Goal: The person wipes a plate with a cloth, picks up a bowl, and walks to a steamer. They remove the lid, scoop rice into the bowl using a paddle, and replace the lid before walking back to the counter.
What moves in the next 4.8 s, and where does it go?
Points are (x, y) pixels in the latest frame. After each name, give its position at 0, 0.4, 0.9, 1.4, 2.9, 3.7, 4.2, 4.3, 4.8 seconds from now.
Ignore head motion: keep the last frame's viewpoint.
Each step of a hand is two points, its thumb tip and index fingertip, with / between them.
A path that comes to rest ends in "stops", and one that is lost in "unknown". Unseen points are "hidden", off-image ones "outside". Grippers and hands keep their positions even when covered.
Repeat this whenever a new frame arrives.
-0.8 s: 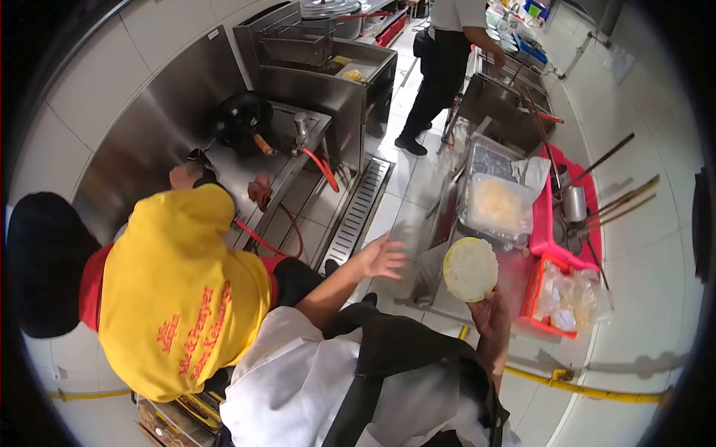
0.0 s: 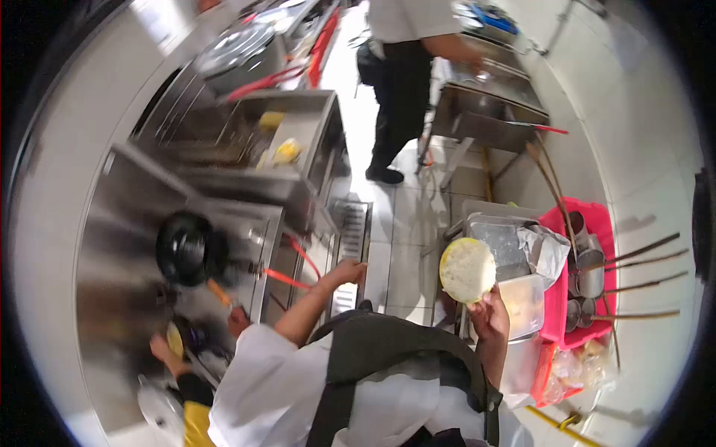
yellow bowl of rice: (468, 270) (470, 169) (434, 86) (395, 52) (339, 3) outside outside outside outside
clear plastic container with white powder: hidden hidden (272, 16) (272, 16) (272, 16) (272, 16) (273, 17) (272, 16) (287, 7)
left hand: (364, 268)/(361, 274) (420, 94)/(406, 82) (388, 71)/(373, 62) (390, 71)/(380, 65) (313, 38)/(312, 41) (299, 16)/(298, 17) (273, 18)/(269, 23) (276, 17)/(273, 21) (276, 9)/(277, 9)
right hand: (488, 298)/(482, 271) (488, 185)/(485, 174) (452, 88)/(445, 85) (414, 47)/(403, 50) outside/(345, 3) outside outside outside outside

